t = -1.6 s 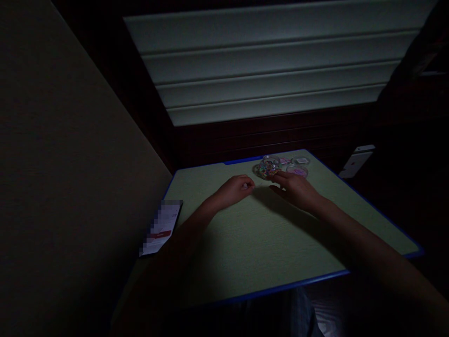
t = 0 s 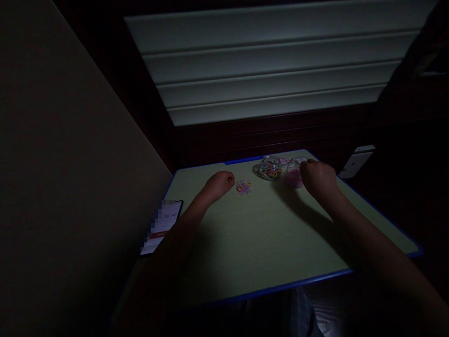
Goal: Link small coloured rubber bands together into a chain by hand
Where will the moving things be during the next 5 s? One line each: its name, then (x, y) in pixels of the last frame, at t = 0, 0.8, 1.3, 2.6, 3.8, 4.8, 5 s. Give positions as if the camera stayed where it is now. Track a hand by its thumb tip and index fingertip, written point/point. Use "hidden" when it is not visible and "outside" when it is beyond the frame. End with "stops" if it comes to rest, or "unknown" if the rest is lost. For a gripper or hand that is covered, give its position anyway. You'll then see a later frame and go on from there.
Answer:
left hand: (233, 181)/(235, 183) (234, 184)/(233, 186) (233, 180)/(232, 183) (261, 189)/(262, 191) (238, 186)/(241, 188) (239, 189)/(238, 195) (239, 188)/(237, 192)
right hand: (306, 169)/(305, 172) (298, 169)/(300, 172) (296, 170)/(299, 172) (275, 189)/(272, 189) (296, 169)/(299, 171) (286, 175)/(290, 177) (283, 176)/(288, 178)

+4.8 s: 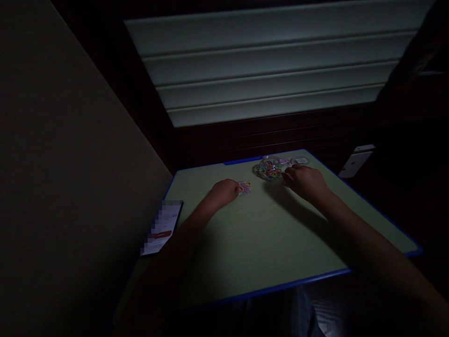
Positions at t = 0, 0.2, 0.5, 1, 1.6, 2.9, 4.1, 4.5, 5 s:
small pink rubber band: hidden hidden hidden (254, 185) (263, 188) (301, 169) hidden hidden hidden
left hand: (239, 190)/(237, 195) (238, 188)/(237, 193) (242, 187)/(241, 190) (254, 185)/(257, 188) (258, 188)/(261, 191) (242, 187)/(242, 188) (239, 192)/(240, 195) (250, 188)/(251, 190) (256, 192)/(256, 193)
right hand: (285, 175)/(289, 177) (282, 176)/(287, 178) (280, 179)/(283, 180) (270, 189)/(267, 186) (270, 189)/(269, 191) (304, 168)/(308, 172) (290, 172)/(293, 176) (273, 185)/(269, 182) (268, 192)/(263, 191)

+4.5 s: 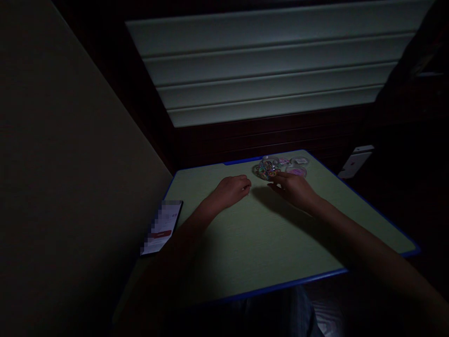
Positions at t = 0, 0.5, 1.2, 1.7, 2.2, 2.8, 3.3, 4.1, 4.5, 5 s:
small pink rubber band: hidden (260, 189) (268, 185) (299, 168) hidden hidden hidden hidden hidden hidden
small pink rubber band: hidden hidden hidden hidden hidden hidden hidden hidden (259, 188) (269, 182)
left hand: (249, 188)/(251, 190) (255, 192)/(255, 194) (253, 192)/(252, 195) (243, 189)/(243, 191) (238, 190)/(237, 193) (243, 191)/(242, 192) (242, 191)/(244, 191) (247, 188)/(245, 189) (254, 191)/(251, 192) (253, 192)/(251, 192)
right hand: (272, 185)/(268, 182) (267, 192)/(263, 191) (274, 186)/(273, 187) (306, 168)/(306, 170) (302, 167)/(303, 171) (297, 168)/(300, 173) (297, 168)/(299, 172) (277, 181)/(277, 179) (267, 192)/(263, 189) (274, 184)/(273, 184)

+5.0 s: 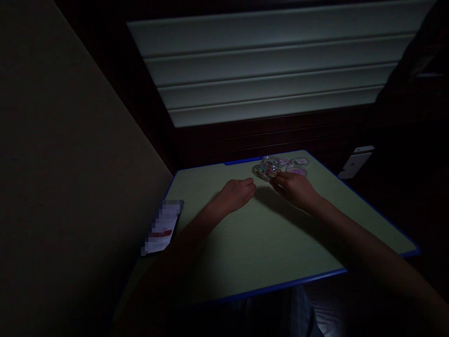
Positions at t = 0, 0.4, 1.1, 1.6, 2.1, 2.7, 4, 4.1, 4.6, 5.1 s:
small pink rubber band: (269, 182) (298, 166) hidden hidden hidden hidden hidden hidden hidden hidden
left hand: (254, 191)/(251, 192) (245, 189)/(244, 191) (245, 194)/(245, 194) (244, 188)/(242, 190) (256, 191)/(254, 191) (256, 192)/(254, 193) (249, 194)/(248, 193) (247, 194)/(248, 193) (248, 194)/(247, 193) (247, 190)/(247, 190)
right hand: (275, 184)/(273, 184) (304, 167)/(305, 170) (299, 167)/(300, 170) (290, 173)/(290, 174) (270, 190)/(265, 185) (273, 187)/(271, 187) (292, 174)/(291, 174) stops

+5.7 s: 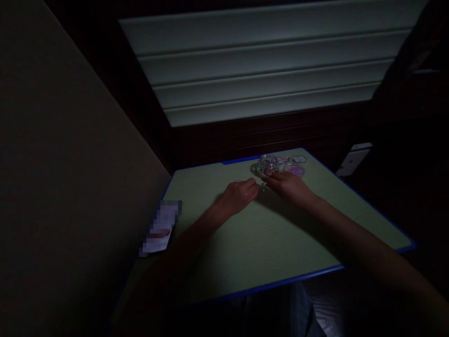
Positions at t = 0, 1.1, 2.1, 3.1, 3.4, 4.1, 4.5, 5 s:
small pale rubber band: (263, 186) (297, 166) hidden hidden hidden hidden hidden hidden
small pink rubber band: hidden hidden hidden (247, 183) (253, 187) (291, 166) hidden hidden
left hand: (257, 191)/(256, 190) (244, 189)/(241, 190) (239, 187)/(238, 188) (248, 182)/(249, 184) (252, 185)/(253, 187) (237, 184)/(239, 183) (237, 188)/(239, 189) (242, 190)/(242, 190)
right hand: (271, 185)/(263, 181) (302, 166)/(300, 167) (286, 172)/(285, 171) (259, 190)/(257, 186) (256, 189)/(254, 191) (296, 167)/(296, 169) (288, 168)/(285, 167) (283, 171)/(283, 173)

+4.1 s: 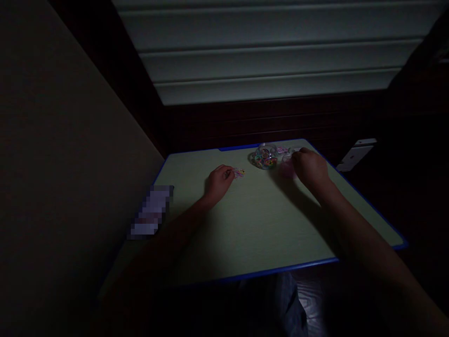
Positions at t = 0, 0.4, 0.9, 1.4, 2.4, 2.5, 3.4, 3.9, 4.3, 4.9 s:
small orange rubber band: hidden hidden hidden hidden hidden hidden hidden (248, 180) (254, 171) (269, 148)
left hand: (233, 172)/(235, 171) (232, 177)/(234, 177) (237, 179)/(238, 178) (240, 179)/(242, 176) (240, 177)/(243, 176) (239, 176)/(242, 175) (232, 179)/(234, 177) (239, 188)/(248, 185) (239, 185)/(246, 183) (237, 177)/(239, 175)
right hand: (297, 158)/(296, 161) (287, 158)/(285, 157) (282, 162)/(281, 163) (271, 168)/(268, 167) (301, 157)/(300, 160) (300, 157)/(299, 160) (281, 163)/(279, 158) (251, 183)/(250, 182) (257, 171)/(257, 174) (271, 147)/(270, 148)

